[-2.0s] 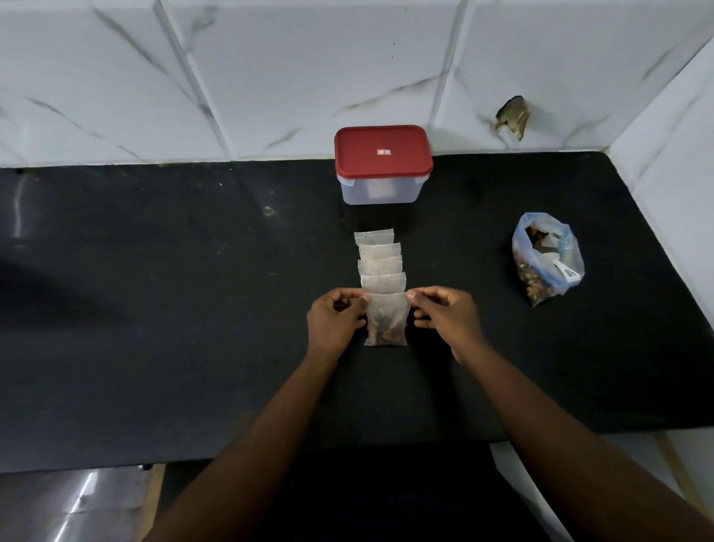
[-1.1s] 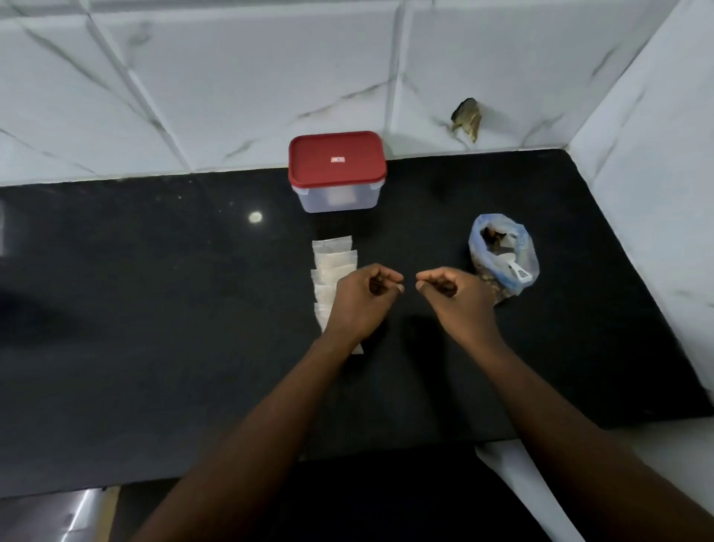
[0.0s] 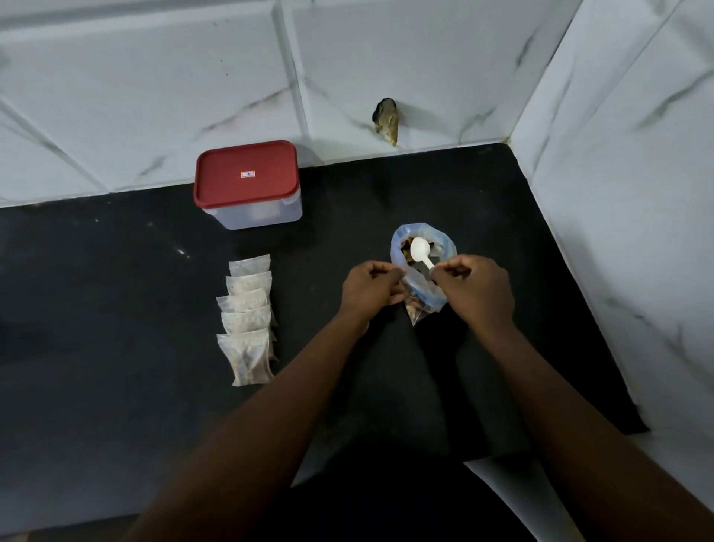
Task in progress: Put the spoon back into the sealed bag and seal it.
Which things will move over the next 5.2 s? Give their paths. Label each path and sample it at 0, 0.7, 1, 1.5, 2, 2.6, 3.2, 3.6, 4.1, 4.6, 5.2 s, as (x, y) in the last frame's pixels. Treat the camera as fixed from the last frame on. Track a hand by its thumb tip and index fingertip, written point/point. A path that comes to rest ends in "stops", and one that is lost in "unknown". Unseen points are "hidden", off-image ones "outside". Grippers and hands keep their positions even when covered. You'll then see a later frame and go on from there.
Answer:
white plastic measuring spoon: (424, 256) (336, 247) (328, 210) (331, 183) (330, 187) stops
large blue-zip bag of nuts: (423, 272) (441, 257) (441, 257) (441, 257) (441, 257) (425, 274) (419, 270) (371, 286) (356, 295) (354, 302) (354, 303)
left hand: (400, 269)/(396, 270) (327, 243)/(337, 239) (313, 235)/(320, 230) (315, 227)/(317, 220) (315, 225)/(319, 219) (374, 244)/(376, 238) (398, 271)/(399, 267) (344, 295)/(344, 287) (319, 306)/(312, 294) (315, 306)/(303, 294) (306, 299)/(302, 296)
right hand: (436, 269)/(438, 269) (346, 264)/(344, 263) (338, 229)/(338, 226) (333, 199)/(334, 196) (334, 198)/(333, 197) (421, 230)/(419, 227) (444, 272)/(444, 259) (392, 288)/(391, 277) (367, 290)/(374, 284) (358, 288)/(362, 284) (364, 294)/(364, 285)

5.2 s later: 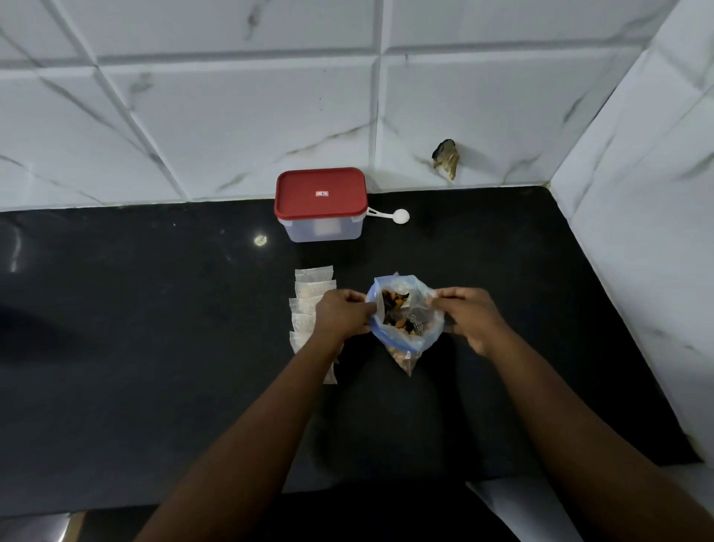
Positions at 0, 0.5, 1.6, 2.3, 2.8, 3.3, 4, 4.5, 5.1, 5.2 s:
large blue-zip bag of nuts: (405, 318) (407, 318) (403, 311) (403, 298) (403, 303) (400, 295) (410, 276) (412, 288) (401, 277) (398, 277)
left hand: (374, 306)/(370, 303) (379, 298)/(376, 299) (371, 299)/(360, 295) (371, 278)/(369, 273) (398, 312)/(366, 302) (370, 290)/(367, 285) (357, 252)/(356, 254) (460, 249)/(435, 238) (426, 239)/(418, 222) (423, 236)/(415, 221)
right hand: (428, 305)/(427, 298) (438, 296)/(438, 298) (437, 296)/(443, 289) (427, 293)/(438, 296) (425, 278)/(432, 266) (436, 267)/(429, 270) (464, 239)/(463, 253) (446, 231)/(448, 240) (458, 294)/(447, 275) (456, 296)/(449, 282)

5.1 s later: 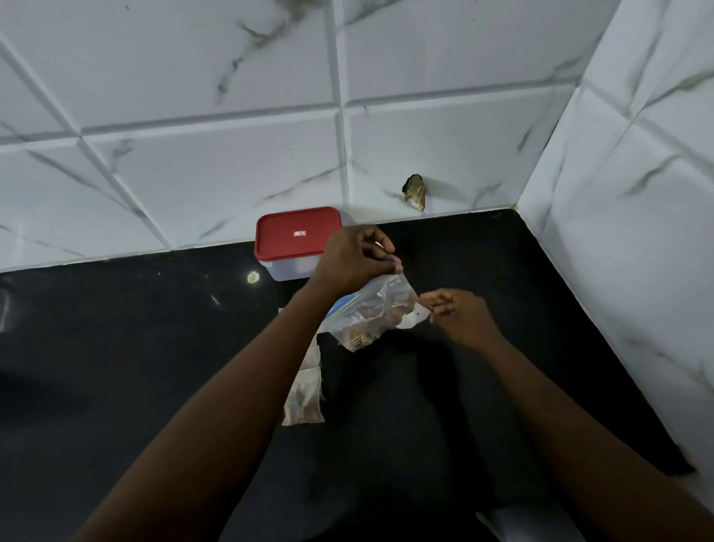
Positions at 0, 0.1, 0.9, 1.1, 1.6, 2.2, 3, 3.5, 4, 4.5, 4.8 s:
large blue-zip bag of nuts: (374, 310) (374, 309) (381, 314) (387, 308) (376, 315) (386, 314) (401, 300) (398, 305) (393, 308) (403, 278) (407, 308)
left hand: (395, 272)/(387, 256) (392, 269)/(383, 255) (401, 275)/(398, 258) (382, 300)/(377, 267) (347, 305)/(352, 288) (358, 305)/(347, 278) (350, 320)/(354, 311) (367, 333)/(363, 297) (359, 287)/(362, 276) (360, 261)/(367, 247) (376, 333)/(388, 324)
right hand: (435, 320)/(423, 303) (434, 322)/(426, 309) (397, 279)/(398, 267) (412, 271)/(411, 269) (387, 285)/(385, 262) (364, 286)/(361, 282) (383, 262)/(384, 258) (384, 272)/(383, 263) (424, 292)/(418, 277) (426, 253)/(422, 246) (438, 335)/(435, 325)

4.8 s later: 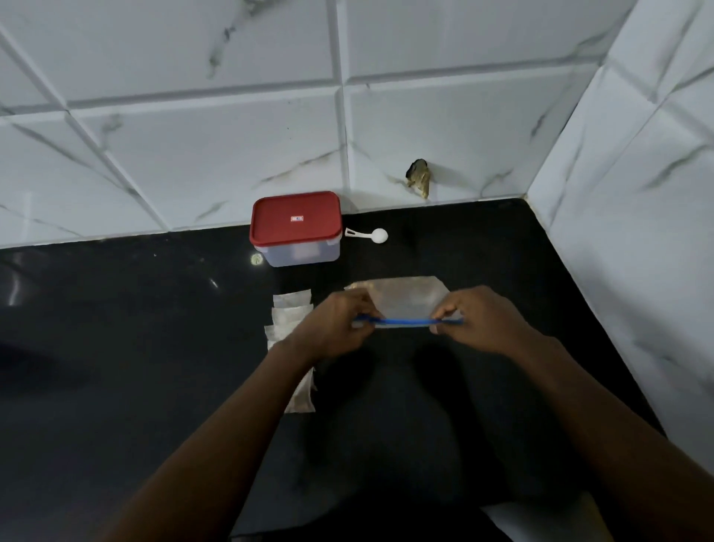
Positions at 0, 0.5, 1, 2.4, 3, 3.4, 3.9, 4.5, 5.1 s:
large blue-zip bag of nuts: (403, 301) (403, 332) (402, 335) (402, 334) (402, 326) (401, 327) (402, 325) (402, 319) (401, 317)
left hand: (370, 325)/(382, 316) (368, 372)/(375, 366) (372, 373)/(381, 352) (380, 382)/(388, 359) (377, 361)/(386, 341) (373, 354)/(378, 327) (377, 364)/(383, 351) (375, 338)/(379, 321) (376, 344)/(383, 324)
right hand: (434, 329)/(432, 319) (444, 366)/(432, 360) (443, 370)/(439, 353) (437, 384)/(428, 365) (438, 354)/(428, 336) (437, 353)/(427, 333) (436, 359)/(432, 352) (438, 337)/(432, 330) (430, 344)/(427, 330)

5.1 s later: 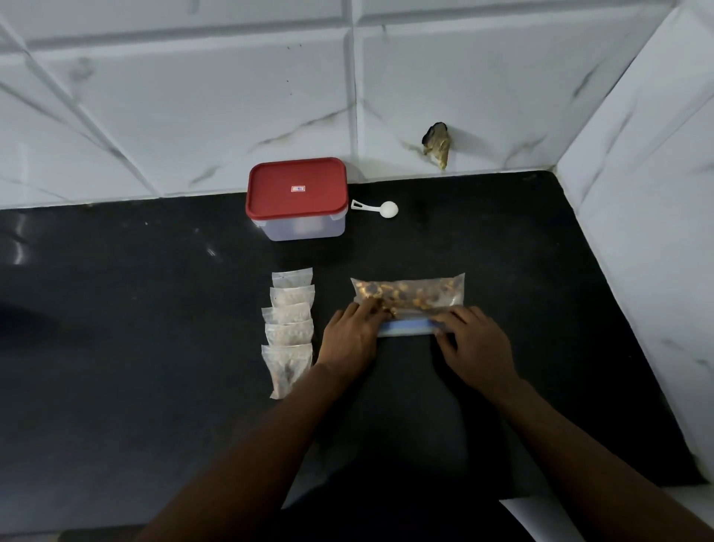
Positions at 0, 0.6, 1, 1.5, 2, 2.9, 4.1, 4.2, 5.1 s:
large blue-zip bag of nuts: (408, 303) (408, 301) (408, 297) (408, 298) (410, 309) (435, 308) (450, 330) (459, 327) (506, 313)
left hand: (380, 330)/(389, 309) (381, 331)/(384, 318) (380, 315)/(381, 294) (377, 318)/(381, 302) (386, 324)/(383, 305) (435, 312)/(440, 310) (440, 304)/(430, 275) (450, 304)/(437, 271) (503, 293)/(496, 259)
right hand: (438, 332)/(436, 317) (440, 325)/(436, 321) (438, 308)/(443, 304) (439, 322)/(437, 308) (439, 331)/(440, 335) (437, 326)/(444, 323) (459, 351)/(467, 340) (473, 348)/(480, 337) (513, 340)/(532, 328)

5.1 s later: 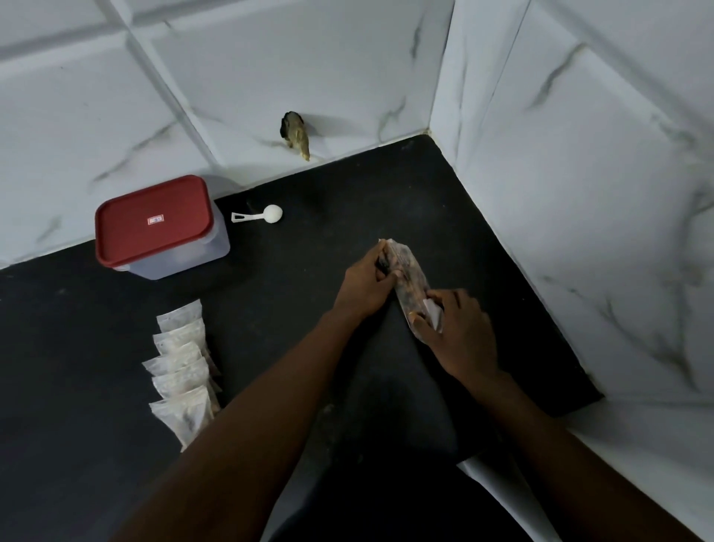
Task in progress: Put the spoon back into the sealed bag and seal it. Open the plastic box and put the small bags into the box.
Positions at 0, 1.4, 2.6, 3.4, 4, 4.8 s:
plastic box with red lid: (161, 228) (162, 223) (248, 246) (310, 308) stops
left hand: (395, 272)/(383, 239) (125, 257)/(89, 239) (185, 278)/(162, 255) (272, 346)/(233, 317) (279, 362)/(252, 323) (281, 363)/(264, 332)
right hand: (413, 316)/(431, 298) (178, 227)/(214, 217) (278, 243)/(295, 223) (344, 315)/(363, 283) (237, 377)/(248, 304) (232, 366)/(251, 329)

